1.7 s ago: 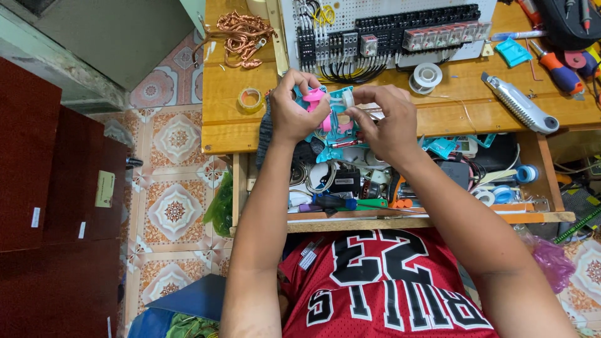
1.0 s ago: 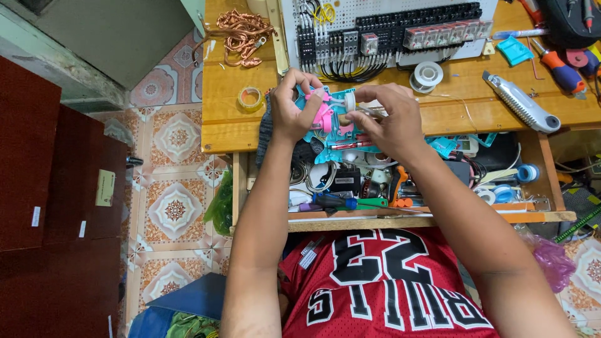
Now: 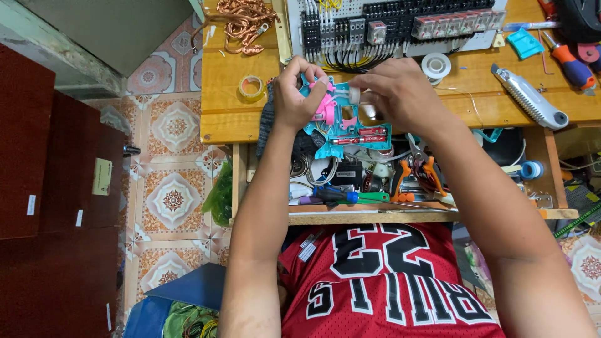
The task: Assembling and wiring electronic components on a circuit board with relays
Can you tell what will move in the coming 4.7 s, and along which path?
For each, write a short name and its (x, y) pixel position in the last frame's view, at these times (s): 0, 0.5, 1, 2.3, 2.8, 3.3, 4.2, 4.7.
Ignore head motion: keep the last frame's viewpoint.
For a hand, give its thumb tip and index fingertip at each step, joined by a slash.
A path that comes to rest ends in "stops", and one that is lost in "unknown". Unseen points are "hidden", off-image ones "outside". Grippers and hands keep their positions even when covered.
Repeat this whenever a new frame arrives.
right hand: (361, 95)/(353, 84) (360, 84)/(352, 87) (356, 93)/(352, 91) (356, 107)/(356, 85) (356, 107)/(356, 85) (353, 111)/(353, 88) (352, 111)/(357, 79) (349, 114)/(353, 78)

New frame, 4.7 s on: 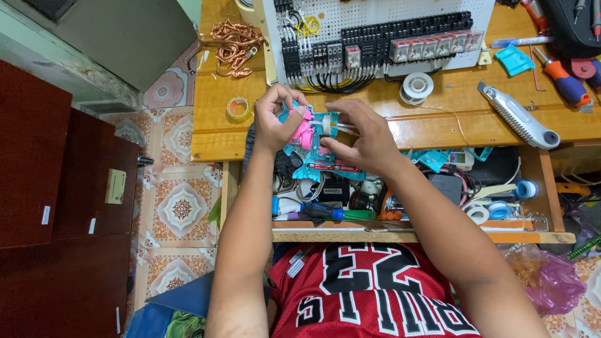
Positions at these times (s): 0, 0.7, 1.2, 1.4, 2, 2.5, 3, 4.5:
right hand: (323, 138)/(324, 105) (323, 123)/(323, 115) (319, 121)/(321, 116) (323, 121)/(323, 117) (322, 118)/(324, 119) (316, 118)/(318, 114) (317, 117)/(319, 117) (323, 119)/(324, 114)

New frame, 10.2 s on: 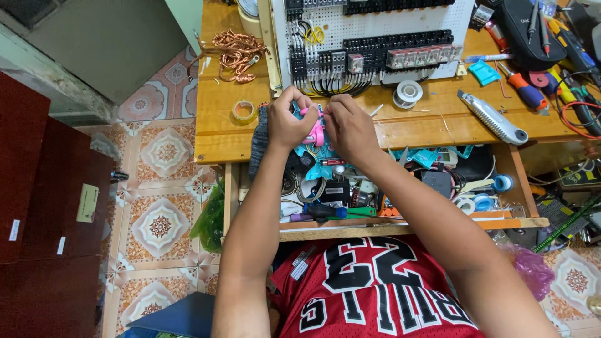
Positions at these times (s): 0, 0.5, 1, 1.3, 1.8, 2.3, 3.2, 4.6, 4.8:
left hand: (314, 106)/(301, 111) (314, 106)/(301, 111) (315, 108)/(302, 112) (315, 107)/(302, 111) (314, 108)/(302, 112) (315, 108)/(302, 112) (322, 112)/(303, 112) stops

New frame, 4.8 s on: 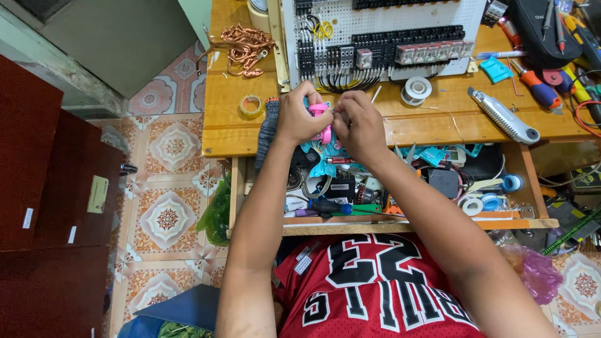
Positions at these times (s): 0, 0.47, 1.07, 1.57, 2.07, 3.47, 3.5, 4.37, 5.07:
right hand: (337, 115)/(338, 114) (338, 113)/(338, 114) (338, 111)/(338, 111) (337, 113)/(337, 115) (336, 113)/(336, 115) (336, 115)/(336, 115) (336, 115)/(336, 115) (341, 127)/(342, 106) (345, 128)/(344, 114)

